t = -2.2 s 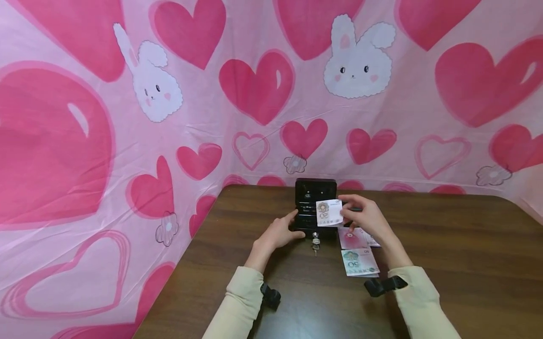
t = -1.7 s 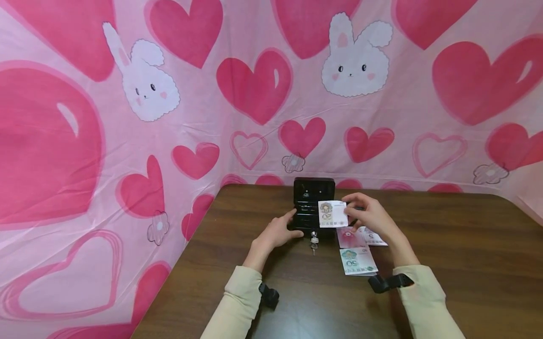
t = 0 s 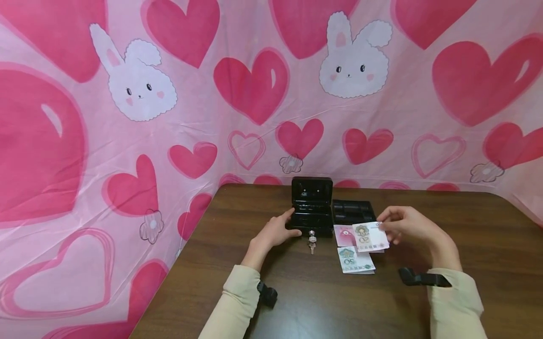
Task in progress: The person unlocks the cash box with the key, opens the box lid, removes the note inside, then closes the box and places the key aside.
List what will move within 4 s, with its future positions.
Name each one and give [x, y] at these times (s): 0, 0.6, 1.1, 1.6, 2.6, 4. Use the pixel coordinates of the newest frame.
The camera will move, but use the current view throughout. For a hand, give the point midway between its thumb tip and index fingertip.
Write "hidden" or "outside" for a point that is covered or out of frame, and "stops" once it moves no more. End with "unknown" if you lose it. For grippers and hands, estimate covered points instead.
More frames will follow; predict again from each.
20-yuan banknote: [371, 236] [383, 250] [385, 256] stops
right hand: [382, 227] [391, 240] [393, 243] [383, 225] [372, 215] [370, 218]

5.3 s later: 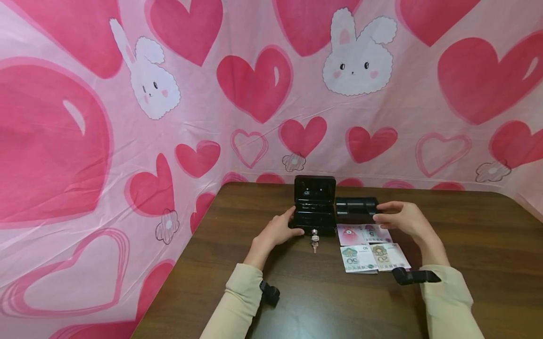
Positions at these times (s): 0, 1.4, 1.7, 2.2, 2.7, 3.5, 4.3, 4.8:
black coin tray: [356, 208] [324, 209] [317, 210] [314, 215] stops
left hand: [300, 220] [299, 220] [299, 220] [300, 219] [300, 220] [299, 219] [298, 214] [299, 193]
right hand: [378, 214] [344, 214] [336, 214] [332, 221] [331, 225] [333, 223] [340, 206] [333, 190]

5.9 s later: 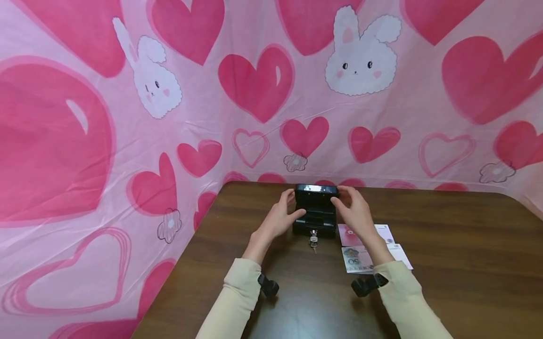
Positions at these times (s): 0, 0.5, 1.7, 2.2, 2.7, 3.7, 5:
left hand: [300, 201] [300, 204] [302, 218] stops
right hand: [337, 194] [338, 201] [338, 217] [329, 223] [322, 233] [319, 232] [317, 232]

